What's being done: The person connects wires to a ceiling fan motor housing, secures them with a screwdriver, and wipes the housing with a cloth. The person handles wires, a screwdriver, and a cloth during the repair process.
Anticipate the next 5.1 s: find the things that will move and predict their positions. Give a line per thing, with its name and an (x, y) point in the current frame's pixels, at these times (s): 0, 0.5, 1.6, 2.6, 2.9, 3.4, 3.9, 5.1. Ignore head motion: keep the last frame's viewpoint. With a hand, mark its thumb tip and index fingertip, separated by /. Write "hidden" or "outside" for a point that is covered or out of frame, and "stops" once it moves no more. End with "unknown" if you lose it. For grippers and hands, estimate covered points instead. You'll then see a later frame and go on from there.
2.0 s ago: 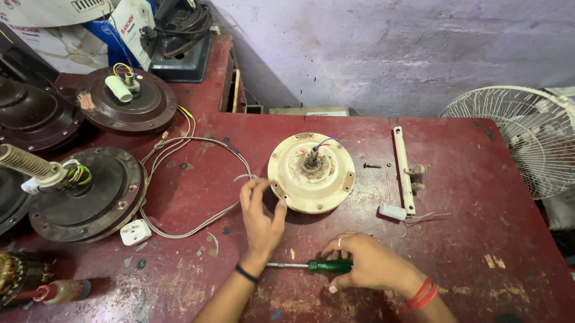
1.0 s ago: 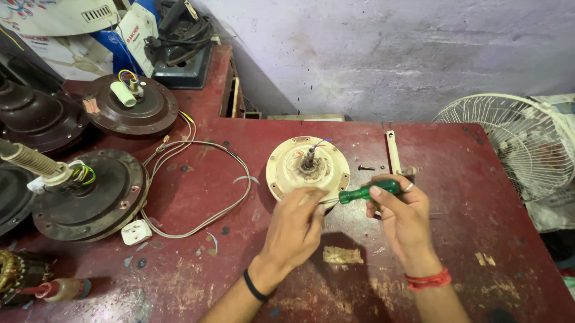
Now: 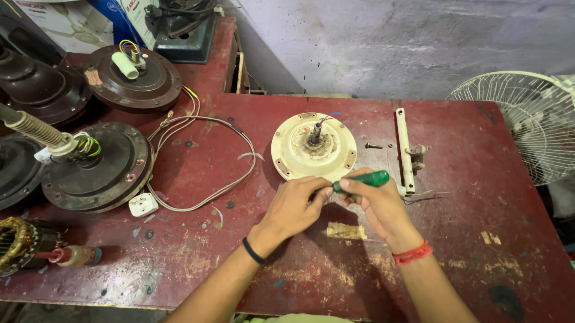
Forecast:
green-handled screwdriver: (338, 187) (335, 202) (314, 176) (314, 156) (302, 161) (299, 162) (325, 195) (342, 132)
left hand: (329, 192)/(330, 191) (327, 203)/(324, 206) (295, 153)/(306, 157) (263, 112)/(263, 107) (255, 111)/(283, 125) (272, 109)/(282, 120) (321, 203)/(305, 205) (328, 155)/(334, 133)
right hand: (345, 181)/(345, 182) (333, 199)/(332, 198) (348, 199)/(345, 184) (315, 165)/(315, 159) (307, 166)/(302, 169) (303, 167)/(305, 175) (360, 184)/(358, 185) (363, 111)/(362, 115)

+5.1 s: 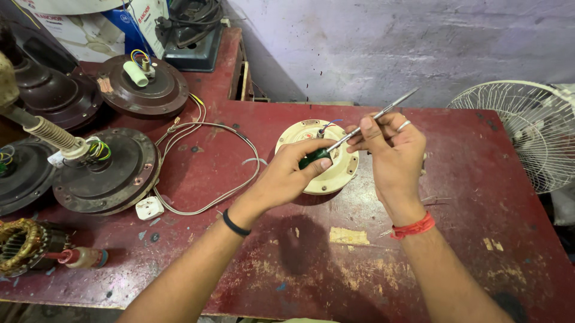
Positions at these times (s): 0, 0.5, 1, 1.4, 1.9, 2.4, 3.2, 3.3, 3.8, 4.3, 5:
green-handled screwdriver: (343, 141) (337, 152) (329, 182) (327, 184) (396, 126) (367, 85) (358, 97) (354, 97) (354, 98) (354, 101) (352, 104)
left hand: (330, 162)/(335, 141) (332, 170)/(336, 137) (328, 191)/(324, 162) (327, 191)/(326, 183) (266, 131)/(273, 134) (281, 117)/(282, 120) (280, 125)/(281, 120) (280, 125)/(281, 120) stops
right hand: (363, 121)/(362, 124) (340, 145)/(338, 143) (355, 170)/(375, 156) (343, 181)/(344, 170) (373, 133)/(367, 142) (353, 102)/(351, 107) (342, 114)/(340, 118) (341, 114)/(340, 118) (339, 119)/(337, 121) (339, 122)/(336, 124) (339, 124)/(337, 125)

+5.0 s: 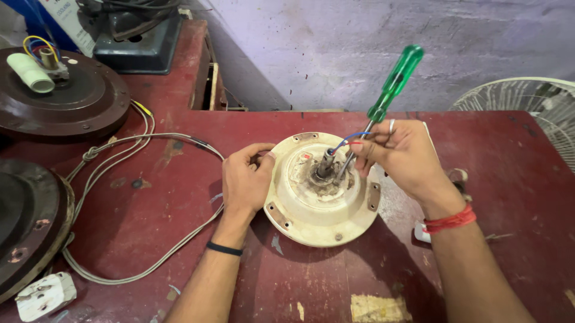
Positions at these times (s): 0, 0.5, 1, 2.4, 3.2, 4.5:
green-handled screwdriver: (376, 116) (378, 124) (380, 125) (383, 123) (392, 120) (386, 120)
right hand: (357, 146)/(354, 146) (362, 147)/(359, 149) (359, 148)/(357, 149) (365, 147)/(362, 150) (369, 147)/(366, 152) (369, 146)/(366, 152)

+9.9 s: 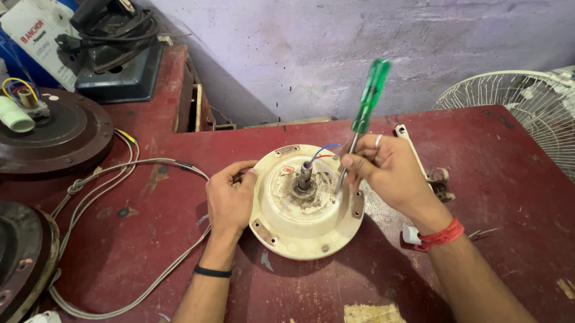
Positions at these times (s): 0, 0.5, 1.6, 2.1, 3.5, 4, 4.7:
green-handled screwdriver: (358, 129) (391, 155) (400, 153) (398, 155) (342, 110) (342, 105) (337, 116)
right hand: (347, 158)/(342, 156) (352, 170)/(354, 161) (358, 166)/(368, 161) (356, 167)/(368, 162) (333, 146)/(332, 145) stops

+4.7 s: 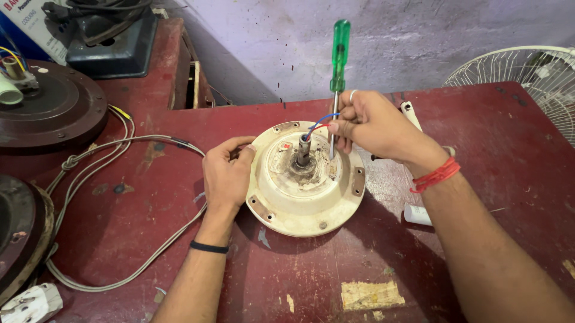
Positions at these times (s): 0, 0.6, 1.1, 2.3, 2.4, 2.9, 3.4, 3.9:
green-handled screwdriver: (337, 88) (344, 80) (348, 79) (342, 82) (341, 84) (342, 84) (339, 91) (341, 92)
right hand: (331, 122)/(333, 120) (332, 121)/(335, 120) (335, 119)/(338, 118) (331, 121)/(333, 121) (331, 125)/(331, 123) (331, 129)/(328, 125) (333, 137)/(328, 132) (332, 133)/(332, 131)

